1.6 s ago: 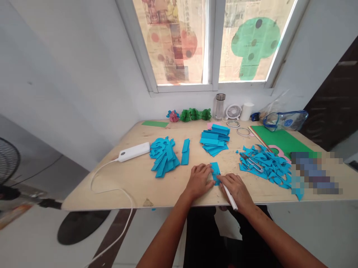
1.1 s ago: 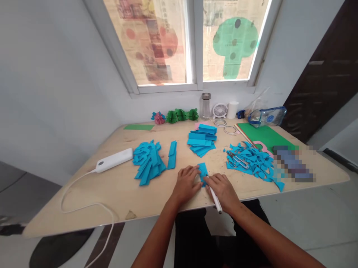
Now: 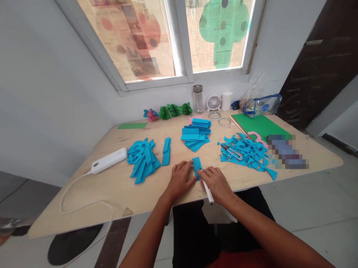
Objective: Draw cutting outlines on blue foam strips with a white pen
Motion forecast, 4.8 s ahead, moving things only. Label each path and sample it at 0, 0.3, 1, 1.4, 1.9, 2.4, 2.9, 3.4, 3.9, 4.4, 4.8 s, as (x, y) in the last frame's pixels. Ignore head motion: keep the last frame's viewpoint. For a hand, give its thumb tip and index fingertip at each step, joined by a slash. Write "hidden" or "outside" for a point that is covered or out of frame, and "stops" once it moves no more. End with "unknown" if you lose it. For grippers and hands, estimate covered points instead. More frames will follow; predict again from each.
white pen: (207, 190) (207, 187) (207, 188) (210, 160) (204, 156) (203, 157) (202, 157) (202, 158) (202, 159) (204, 159) (205, 160)
right hand: (201, 179)/(197, 176) (200, 176)/(194, 172) (199, 177)/(192, 171) (196, 158)/(195, 158) (193, 160)/(195, 161) (192, 161)/(194, 162) (192, 161)/(193, 162) (192, 161)/(193, 162) (192, 161)/(194, 163) (194, 163)/(195, 164) (194, 163)/(196, 165)

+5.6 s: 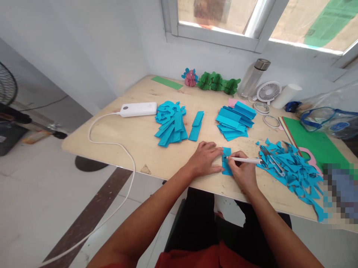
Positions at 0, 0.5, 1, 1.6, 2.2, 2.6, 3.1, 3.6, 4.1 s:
white pen: (244, 160) (243, 161) (263, 173) (250, 170) (246, 170) (247, 170) (246, 170) stops
left hand: (224, 171)/(223, 156) (223, 170)/(223, 156) (224, 171)/(224, 157) (224, 172)/(223, 162) (223, 170)/(224, 161) (221, 169)/(224, 164) stops
right hand: (229, 158)/(230, 160) (227, 158)/(227, 161) (245, 164)/(244, 164) (233, 165)/(231, 165) (231, 165)/(231, 166) (231, 165)/(230, 166) (231, 165)/(230, 166) (231, 164)/(230, 165) (235, 163)/(230, 155)

